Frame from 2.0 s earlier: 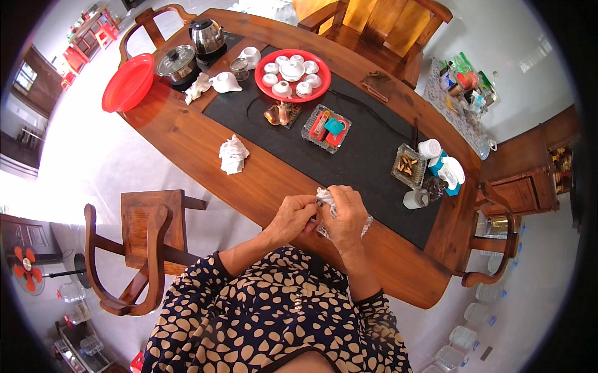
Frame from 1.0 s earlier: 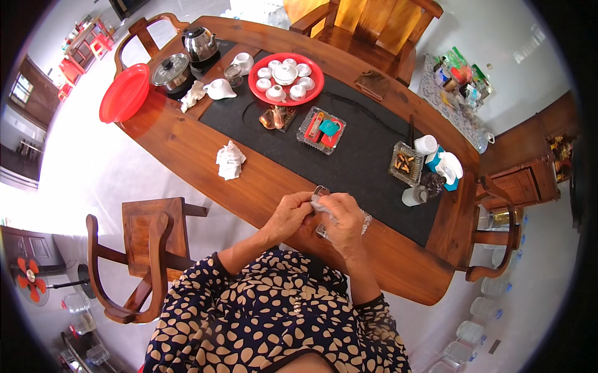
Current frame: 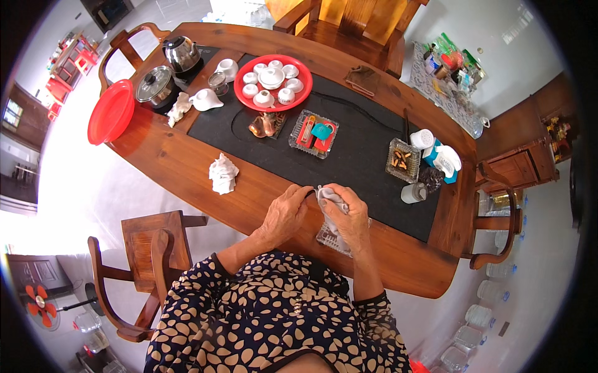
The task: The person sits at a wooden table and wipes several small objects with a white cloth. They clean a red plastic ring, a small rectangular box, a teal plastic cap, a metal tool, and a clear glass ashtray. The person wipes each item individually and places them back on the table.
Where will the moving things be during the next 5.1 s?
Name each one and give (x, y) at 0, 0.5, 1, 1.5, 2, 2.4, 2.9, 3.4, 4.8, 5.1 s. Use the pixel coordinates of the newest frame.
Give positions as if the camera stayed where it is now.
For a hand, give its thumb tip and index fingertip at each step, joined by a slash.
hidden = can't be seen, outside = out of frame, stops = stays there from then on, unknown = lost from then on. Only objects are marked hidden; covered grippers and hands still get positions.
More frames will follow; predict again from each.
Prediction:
small metal tool: (316, 191) (300, 172) (299, 131) hidden hidden hidden hidden hidden hidden hidden
white cloth: (330, 200) (346, 207) (340, 220) (354, 220) (368, 234) (368, 225) (332, 185) (315, 200) (295, 207) (300, 194)
empty clear glass ashtray: (335, 236) (335, 236) (335, 236) (335, 236) (341, 231) (342, 223) (328, 198) (331, 193) (318, 191) (321, 190)
left hand: (304, 200)/(310, 188) (296, 180)/(299, 179) (302, 137)/(298, 129) (295, 135)/(292, 125) (327, 229)/(319, 220) (329, 221)/(333, 211) (320, 221)/(322, 180) (313, 229)/(316, 181) (280, 179)/(313, 177) (288, 183)/(308, 176)
right hand: (327, 204)/(326, 191) (344, 197)/(344, 189) (341, 211)/(340, 204) (357, 211)/(358, 203) (358, 237)/(376, 229) (361, 227)/(367, 217) (338, 200)/(342, 178) (317, 212)/(311, 188) (309, 219)/(299, 201) (303, 212)/(299, 182)

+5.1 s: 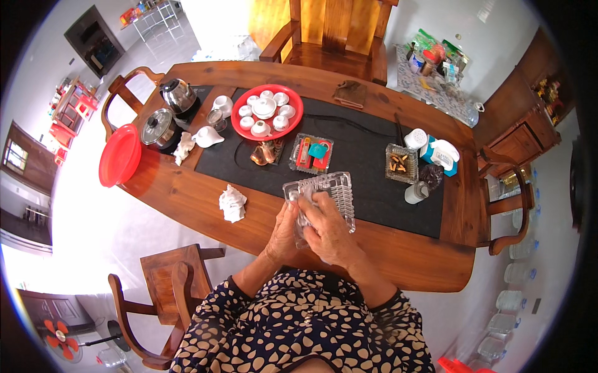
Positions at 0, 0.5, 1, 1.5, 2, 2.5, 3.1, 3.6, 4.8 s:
white cloth: (303, 210) (334, 188) (336, 270) (323, 198) (317, 195) (302, 219) (295, 199) (319, 215) (348, 217)
empty clear glass ashtray: (322, 203) (313, 209) (320, 210) (309, 205) (305, 206) (307, 201) (313, 199) (305, 211) (310, 219)
left hand: (291, 202)/(310, 193) (308, 212)/(305, 190) (308, 214)/(310, 197) (298, 207)/(301, 189) (289, 203)/(299, 190) (288, 200)/(298, 188) (274, 201)/(298, 193) (299, 213)/(298, 194) (309, 234)/(301, 207)
right hand: (309, 227)/(301, 199) (334, 208)/(334, 194) (316, 242)/(310, 235) (322, 221)/(324, 199) (318, 213)/(319, 188) (307, 234)/(299, 217) (295, 215)/(295, 192) (332, 228)/(324, 212) (341, 237)/(349, 213)

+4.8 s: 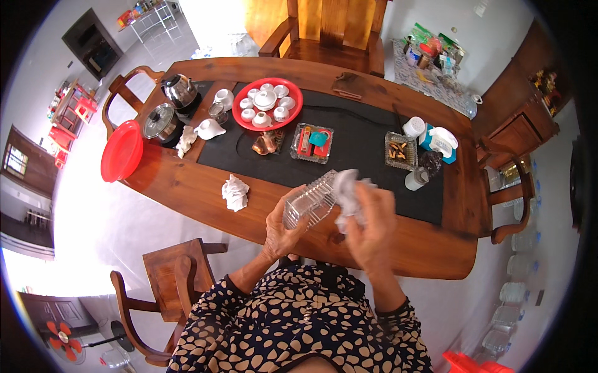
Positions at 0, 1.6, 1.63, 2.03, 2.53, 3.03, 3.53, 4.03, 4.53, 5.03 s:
white cloth: (349, 196) (346, 178) (347, 180) (345, 191) (338, 211) (342, 220) (353, 200) (358, 196) (374, 216) (353, 210)
empty clear glass ashtray: (311, 200) (313, 215) (314, 215) (315, 211) (316, 210) (317, 201) (325, 215) (330, 224) (349, 256) (337, 241)
left hand: (311, 217)/(302, 191) (297, 211)/(304, 198) (297, 210)/(305, 199) (301, 200)/(309, 203) (307, 203)/(317, 210) (308, 200)/(317, 206) (314, 206)/(320, 213) (326, 217)/(337, 224) (351, 237)/(354, 246) (350, 258)/(345, 233)
right hand: (343, 216)/(349, 191) (350, 193)/(346, 175) (352, 195)/(347, 177) (345, 206)/(347, 194) (336, 208)/(345, 204) (341, 221)/(345, 199) (347, 212)/(351, 197) (359, 186)/(357, 178) (390, 212)/(364, 201) (355, 202)/(350, 191)

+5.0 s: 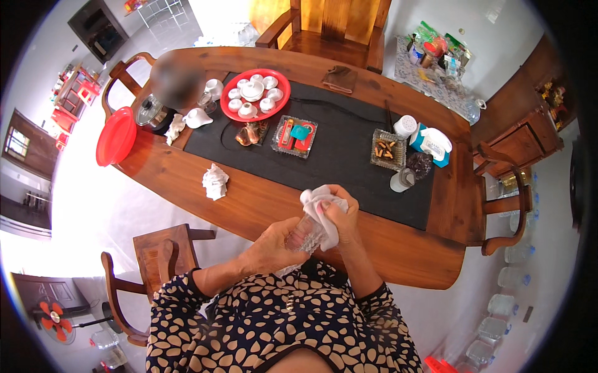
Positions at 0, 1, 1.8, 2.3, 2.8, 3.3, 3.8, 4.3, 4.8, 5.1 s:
white cloth: (321, 210) (327, 173) (298, 190) (303, 183) (294, 205) (281, 192) (277, 173) (293, 189) (315, 162) (305, 157)
empty clear glass ashtray: (302, 240) (295, 205) (285, 224) (288, 226) (280, 202) (289, 189) (288, 188) (289, 177) (291, 188) (284, 188)
left hand: (312, 259)/(312, 232) (298, 233)/(299, 210) (289, 243)/(294, 224) (294, 245)/(296, 229) (265, 212)/(277, 193) (253, 178)/(277, 191) (264, 173)/(284, 181) (244, 163)/(278, 167) (253, 174)/(278, 180) (270, 175)/(288, 174)
right hand: (324, 202)/(321, 189) (321, 180)/(329, 167) (295, 201)/(298, 189) (301, 192)/(305, 180) (289, 214)/(294, 202) (279, 206)/(276, 195) (273, 182)/(273, 169) (290, 198)/(290, 184) (313, 153)/(313, 145) (298, 161)/(305, 150)

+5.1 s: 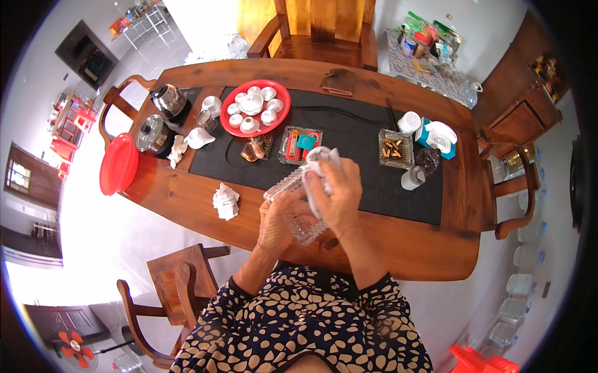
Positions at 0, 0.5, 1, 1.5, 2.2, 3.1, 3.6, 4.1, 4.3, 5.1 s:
white cloth: (319, 170) (333, 184) (297, 245) (372, 210) (370, 223) (381, 208) (348, 189) (319, 197) (326, 181) (340, 178)
empty clear glass ashtray: (299, 202) (291, 192) (290, 190) (290, 198) (304, 204) (314, 207) (319, 211) (326, 193) (307, 204) (321, 205)
left hand: (284, 191)/(302, 188) (267, 183)/(292, 180) (258, 181)/(280, 175) (265, 188)/(280, 184) (284, 192)/(297, 192) (294, 193)/(305, 192) (321, 206)/(326, 200) (304, 197)/(313, 190) (311, 201)/(321, 189) (334, 219)/(330, 209)
right hand: (311, 175)/(318, 162) (331, 182)/(340, 172) (302, 246)/(305, 228) (386, 194)/(387, 187) (390, 224)/(395, 226) (406, 206)/(394, 200) (349, 194)/(350, 185) (324, 227)/(320, 207) (338, 201)/(335, 181) (351, 192)/(347, 174)

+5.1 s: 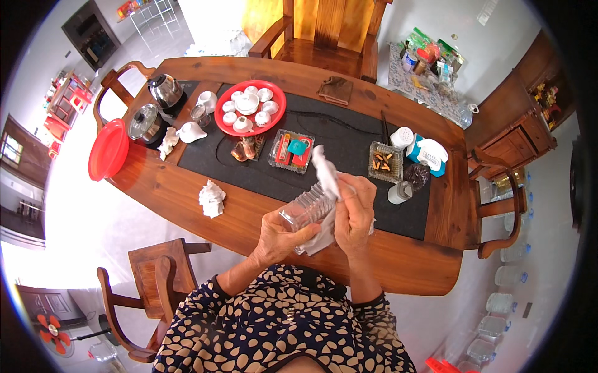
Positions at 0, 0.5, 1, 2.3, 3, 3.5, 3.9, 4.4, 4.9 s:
white cloth: (327, 186) (332, 194) (331, 215) (321, 226) (317, 252) (336, 259) (369, 232) (351, 237) (347, 238)
empty clear glass ashtray: (306, 212) (312, 214) (296, 206) (293, 205) (304, 202) (317, 217) (331, 187) (331, 167) (330, 166)
left hand: (317, 227)/(314, 216) (315, 235)/(312, 224) (281, 200)/(292, 194) (271, 197)/(285, 194) (311, 228)/(303, 217) (320, 247)/(319, 241) (339, 209)/(335, 206) (341, 186)/(339, 183) (341, 190)/(338, 181)
right hand: (336, 202)/(334, 183) (349, 198)/(339, 185) (337, 217)/(335, 204) (335, 209)/(327, 209) (326, 239)/(316, 227) (335, 231)/(330, 240) (365, 238)/(367, 234) (348, 246)/(350, 242) (339, 254)/(345, 242)

